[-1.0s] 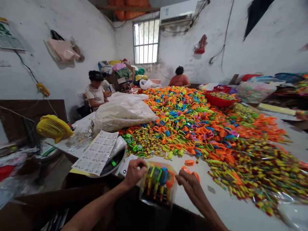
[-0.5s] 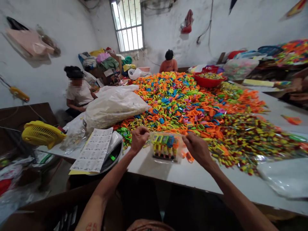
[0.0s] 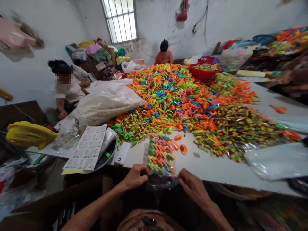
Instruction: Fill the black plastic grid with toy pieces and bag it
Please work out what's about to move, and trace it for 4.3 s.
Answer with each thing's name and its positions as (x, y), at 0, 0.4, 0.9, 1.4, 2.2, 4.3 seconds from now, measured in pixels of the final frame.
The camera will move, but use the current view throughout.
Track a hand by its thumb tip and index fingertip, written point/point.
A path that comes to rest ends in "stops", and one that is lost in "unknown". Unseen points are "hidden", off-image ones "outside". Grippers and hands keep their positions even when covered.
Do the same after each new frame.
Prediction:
clear bag of toys in black grid: (162, 159) (161, 156) (159, 152) (160, 154) (174, 148) outside
left hand: (145, 177)/(147, 177) (149, 173)/(147, 177) (159, 176)/(158, 180) (151, 176)/(151, 182) (170, 182)/(166, 178) (152, 142)/(157, 144)
right hand: (179, 176)/(180, 181) (168, 171)/(173, 179) (159, 166)/(165, 170) (170, 171)/(173, 176) (177, 170)/(185, 178) (212, 200)/(214, 205)

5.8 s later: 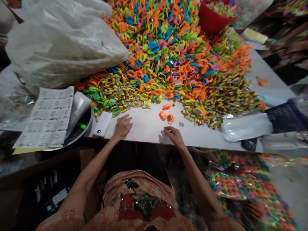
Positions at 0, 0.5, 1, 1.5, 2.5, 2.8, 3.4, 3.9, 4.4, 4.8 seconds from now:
green toy watch: hidden hidden hidden (121, 126) (124, 124) (122, 122) (130, 126) (130, 127) (134, 129) (137, 131)
yellow candy tube: hidden hidden hidden hidden (131, 122) (127, 126) (135, 124) (135, 123) (139, 126) (143, 129)
orange toy watch: (163, 116) (163, 116) (152, 111) stops
left hand: (132, 123)/(133, 119) (125, 117)/(125, 112) unknown
right hand: (163, 129)/(162, 129) (164, 116)/(163, 116) (155, 112)/(155, 111) (135, 108)/(133, 106) (132, 119)/(135, 119) (129, 126)/(130, 125) (135, 125)/(135, 124) (135, 122)/(136, 123) (139, 123)/(138, 126) (142, 126)/(142, 129)

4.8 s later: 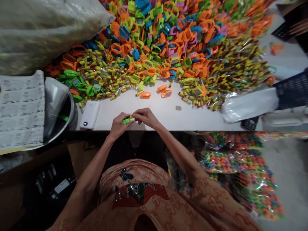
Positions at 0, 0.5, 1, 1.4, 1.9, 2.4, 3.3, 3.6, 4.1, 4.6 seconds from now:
green toy watch: (127, 121) (127, 120) (130, 116) (130, 120) (122, 120) (105, 108) stops
yellow candy tube: (132, 118) (133, 117) (135, 111) (136, 118) (127, 117) hidden hidden (117, 104) stops
green toy watch: hidden hidden hidden hidden hidden hidden (120, 100) (129, 110) (129, 115) (129, 116)
yellow candy tube: hidden hidden hidden hidden hidden hidden (133, 100) (136, 107) (136, 113) (137, 113)
left hand: (134, 120)/(132, 118) (136, 119)/(133, 117) (136, 116)/(134, 112) (136, 119)/(135, 117) (126, 120)/(125, 119) (102, 88)/(98, 87) (128, 100)/(122, 90) (134, 112)/(130, 103) (136, 118)/(132, 106) (137, 117)/(134, 107)
right hand: (130, 115)/(131, 119) (131, 114)/(133, 117) (134, 109)/(134, 113) (136, 115)/(135, 118) (130, 114)/(131, 116) (109, 98)/(107, 96) (133, 100)/(136, 102) (133, 113)/(133, 107) (134, 110)/(138, 110) (135, 111)/(138, 110)

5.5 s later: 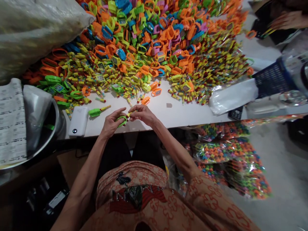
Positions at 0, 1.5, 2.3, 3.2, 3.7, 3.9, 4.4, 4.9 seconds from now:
green toy watch: (122, 120) (121, 121) hidden (100, 113) stops
yellow candy tube: (129, 115) (126, 118) (112, 106) (108, 105) stops
orange toy watch: (145, 101) (145, 101) (145, 101) (115, 117) (118, 122) (119, 122) (118, 120) (118, 104)
yellow candy tube: hidden hidden hidden (127, 105) (122, 116) (123, 118) (121, 118) (117, 113)
green toy watch: (117, 88) (117, 88) (117, 88) (117, 88) (117, 88) (117, 88) (117, 88) (116, 95)
left hand: (127, 118)/(126, 109) (127, 121)/(126, 117) (118, 112)/(114, 106) (116, 115)/(118, 116) (120, 120)/(122, 122) (121, 121)/(123, 123) (121, 119)/(117, 124) (118, 94)/(122, 87)
right hand: (129, 115)/(130, 112) (122, 114)/(124, 118) (147, 100)/(146, 96) (125, 108)/(127, 108) (123, 115)/(123, 116) (123, 116)/(124, 118) (120, 116)/(122, 118) (126, 97)/(123, 97)

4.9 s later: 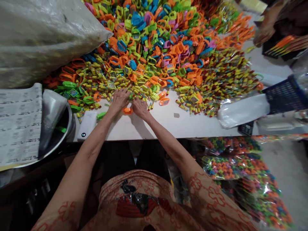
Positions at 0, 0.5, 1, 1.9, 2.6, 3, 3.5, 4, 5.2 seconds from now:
yellow candy tube: (126, 119) (123, 114) (120, 110) (120, 110) hidden hidden hidden hidden hidden
green toy watch: (126, 103) (124, 110) (131, 122) (130, 129) (127, 122) (126, 118) stops
yellow candy tube: hidden (143, 104) (139, 118) (136, 120) hidden hidden hidden hidden (120, 112)
green toy watch: hidden hidden hidden hidden hidden (130, 94) (138, 112) (133, 128) (134, 134)
yellow candy tube: hidden hidden hidden hidden hidden (150, 102) (144, 109) (138, 119) (138, 129)
left hand: (128, 101)/(131, 95) (134, 110)/(127, 110) (138, 123)/(135, 124) (137, 123)/(131, 128) (127, 102)/(128, 99) (132, 98)/(131, 98) (142, 114)/(138, 109) (133, 123)/(134, 121) (139, 131)/(134, 133)
right hand: (135, 104)/(132, 104) (140, 108)/(140, 105) (137, 119)/(138, 114) (136, 122)/(136, 119) unknown

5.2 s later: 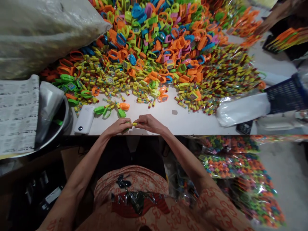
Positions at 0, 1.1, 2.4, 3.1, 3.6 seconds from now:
green toy watch: (128, 127) hidden hidden (133, 107) (133, 107)
left hand: (134, 125)/(130, 128) (140, 85)/(143, 84) (156, 84)/(152, 83) (143, 87)/(142, 82) (115, 114)/(105, 102)
right hand: (132, 127)/(132, 127) (154, 101)/(152, 97) (134, 111)/(133, 109) (151, 110)/(149, 107) (155, 107)/(154, 104)

